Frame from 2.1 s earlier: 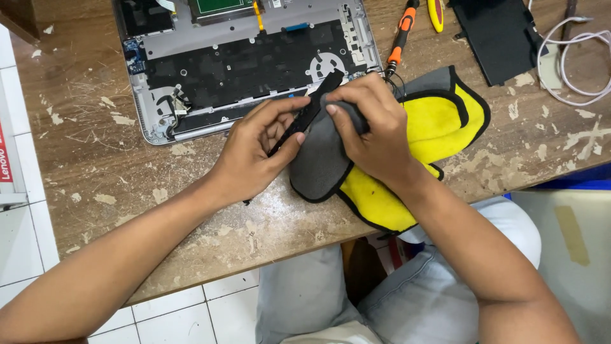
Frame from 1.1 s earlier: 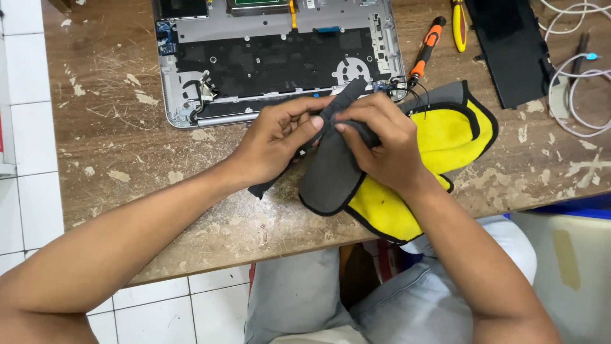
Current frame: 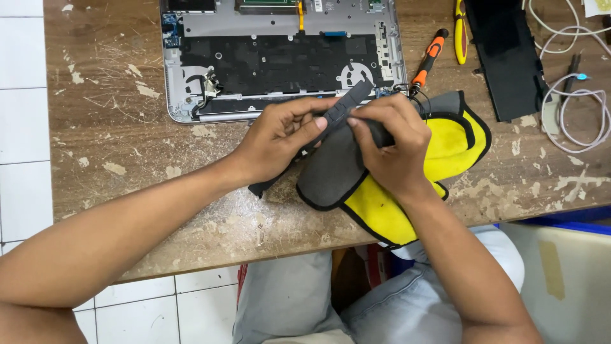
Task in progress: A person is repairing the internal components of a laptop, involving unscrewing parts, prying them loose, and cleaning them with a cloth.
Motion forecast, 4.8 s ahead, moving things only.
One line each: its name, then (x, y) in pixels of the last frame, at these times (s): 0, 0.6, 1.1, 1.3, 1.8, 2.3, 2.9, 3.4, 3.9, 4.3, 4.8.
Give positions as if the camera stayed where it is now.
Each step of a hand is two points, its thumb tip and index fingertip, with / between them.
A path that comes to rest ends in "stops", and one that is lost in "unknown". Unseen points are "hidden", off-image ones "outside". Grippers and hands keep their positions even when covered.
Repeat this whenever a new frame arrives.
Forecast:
yellow and gray cleaning cloth: (393, 166) (399, 168) (400, 166) (397, 169) (397, 169) (397, 169) (398, 166) (399, 166) (405, 163) (405, 166) (402, 167)
right hand: (353, 115)/(351, 113) (361, 110)/(358, 108) (364, 108)/(360, 104) (343, 123)/(339, 122) (339, 128)/(335, 129) (340, 127)/(338, 128) (358, 112)/(355, 112) (356, 112)/(354, 110) (382, 91)/(378, 87) (357, 111)/(356, 108) (346, 124)/(343, 123)

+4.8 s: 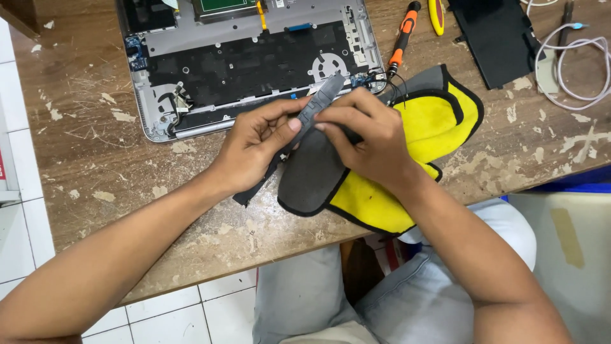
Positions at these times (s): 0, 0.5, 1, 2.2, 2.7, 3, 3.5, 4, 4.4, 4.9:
long black plastic strip: (290, 140) (289, 137) (287, 137) (299, 130) (302, 131) (295, 125) (282, 119) (260, 109) (234, 93) (214, 86)
yellow and gray cleaning cloth: (382, 156) (383, 152) (383, 155) (392, 160) (388, 151) (375, 169) (362, 171) (356, 177) (346, 181) (323, 172)
left hand: (297, 123)/(309, 103) (296, 119)/(307, 101) (297, 118)/(311, 97) (310, 109)/(318, 95) (309, 95)/(316, 110) (300, 92)/(305, 113) (279, 81)/(287, 106) (246, 76)/(256, 101) (213, 58)/(231, 83) (185, 47)/(204, 74)
right hand: (319, 120)/(315, 120) (326, 99)/(324, 98) (326, 99)/(328, 98) (331, 95)/(332, 93) (324, 100)/(323, 98) (291, 148)/(291, 147) (279, 149)/(284, 152) (282, 170)/(275, 167) (268, 177)/(258, 175) (253, 118)/(255, 121)

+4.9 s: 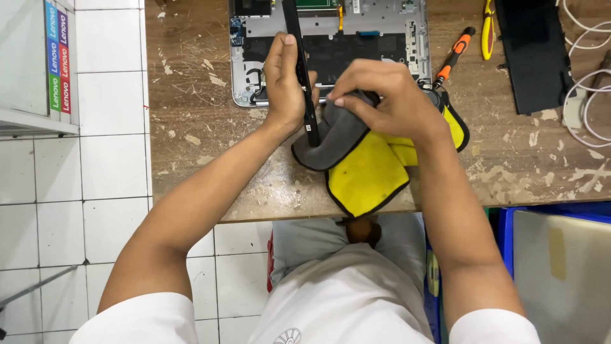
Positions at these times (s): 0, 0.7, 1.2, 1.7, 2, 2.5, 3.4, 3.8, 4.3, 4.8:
long black plastic strip: (303, 69) (296, 65) (304, 69) (316, 81) (318, 82) (314, 89) (317, 85) (320, 89) (314, 104) (317, 97)
yellow and gray cleaning cloth: (374, 148) (369, 141) (368, 143) (369, 131) (369, 126) (372, 124) (376, 126) (378, 119) (387, 114) (390, 112)
left hand: (292, 37)/(297, 59) (286, 35)/(300, 54) (292, 37)/(308, 57) (319, 49)/(327, 71) (328, 48)/(341, 66) (327, 58)/(324, 83) (315, 51)/(326, 77) (325, 62)/(331, 85) (334, 68)/(329, 103) (334, 68)/(327, 96)
right hand: (332, 99)/(333, 101) (304, 109)/(304, 105) (306, 96)/(304, 93) (328, 63)/(330, 61) (333, 55)/(336, 54) (364, 41)/(372, 47) (332, 60)/(330, 47) (348, 60)/(360, 39) (353, 45)/(360, 40) (367, 33)/(373, 33)

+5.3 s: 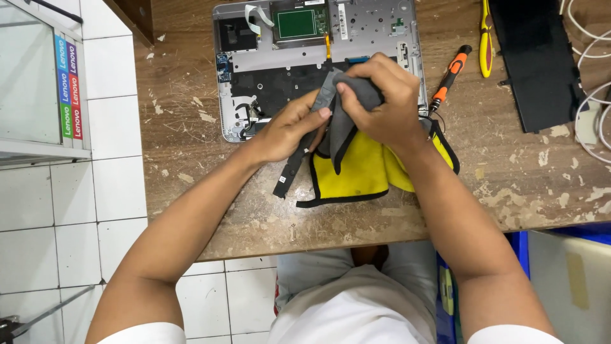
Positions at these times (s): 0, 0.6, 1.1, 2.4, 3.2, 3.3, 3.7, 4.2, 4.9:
long black plastic strip: (308, 133) (309, 143) (311, 145) (314, 153) (315, 168) (313, 167) (320, 163) stops
yellow and gray cleaning cloth: (374, 153) (379, 157) (378, 154) (377, 156) (378, 165) (379, 166) (385, 174) stops
left hand: (328, 113)/(347, 104) (330, 122)/(349, 113) (330, 128)/(333, 133) (330, 134)/(337, 130) (328, 132)/(317, 148) (330, 130)/(322, 149) (333, 141)/(342, 147) (324, 129)/(350, 121) (322, 123)/(342, 149)
right hand: (341, 81)/(347, 80) (334, 94)/(337, 87) (339, 85)/(341, 80) (337, 88)/(337, 83) (334, 107)/(329, 103) (335, 108)/(331, 103) (341, 119)/(339, 114) (343, 115)/(342, 110) (344, 114)/(343, 107)

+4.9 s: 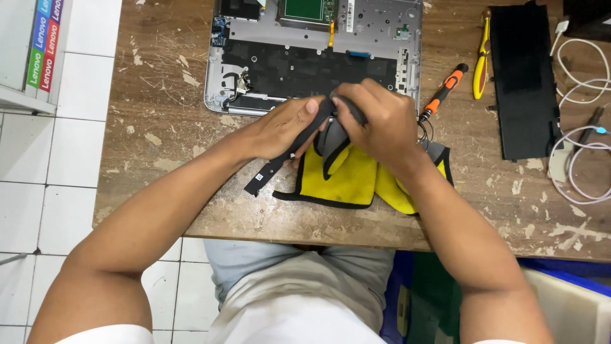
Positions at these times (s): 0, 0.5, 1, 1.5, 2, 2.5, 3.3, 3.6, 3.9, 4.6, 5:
long black plastic strip: (298, 141) (299, 137) (297, 137) (299, 135) (301, 117) (288, 98) (285, 95) (308, 123) (309, 128) (307, 124) (302, 131)
yellow and gray cleaning cloth: (368, 167) (376, 151) (370, 159) (364, 170) (355, 182) (352, 189) (354, 186) (356, 173) (363, 171) (372, 148) (369, 151)
left hand: (311, 98)/(326, 135) (319, 103)/(337, 102) (317, 124)/(341, 112) (316, 103)/(333, 106) (309, 85)/(310, 101) (283, 62)/(291, 77) (277, 62)/(285, 76) (311, 89)/(320, 106) (320, 94)/(319, 112) (319, 98)/(319, 117) (316, 97)/(330, 131)
right hand: (334, 101)/(335, 93) (376, 71)/(376, 71) (345, 98)/(346, 95) (319, 118)/(322, 113) (293, 149)/(293, 145) (291, 152)/(290, 149) (291, 155)/(289, 153) (315, 114)/(318, 112) (316, 125)/(318, 124) (382, 74)/(385, 71) (372, 82)/(384, 79)

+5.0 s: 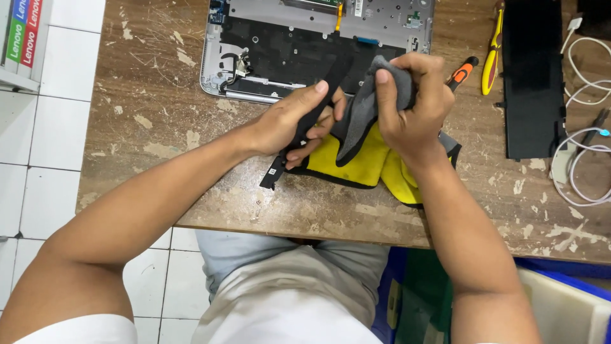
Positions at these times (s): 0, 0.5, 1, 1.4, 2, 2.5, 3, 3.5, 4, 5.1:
long black plastic strip: (307, 120) (304, 133) (310, 127) (314, 122) (308, 111) (302, 98) (302, 95) (299, 92) (308, 113) (311, 121)
yellow and gray cleaning cloth: (376, 145) (374, 156) (373, 162) (366, 168) (371, 173) (369, 172) (380, 173) (393, 171) (387, 169) (387, 169)
left hand: (325, 84)/(337, 122) (317, 83)/(320, 144) (325, 90)/(324, 143) (323, 89)/(340, 75) (314, 78)/(322, 101) (302, 65)/(316, 89) (298, 61)/(313, 78) (289, 50)/(306, 68) (315, 74)/(329, 93) (322, 74)/(357, 83)
right hand: (385, 70)/(397, 68) (345, 88)/(349, 87) (330, 104)/(333, 100) (316, 120)/(324, 118) (306, 145)/(315, 143) (291, 145)/(313, 150) (307, 178)/(317, 176) (320, 170)/(331, 171) (315, 139)/(320, 139) (311, 142)/(311, 139)

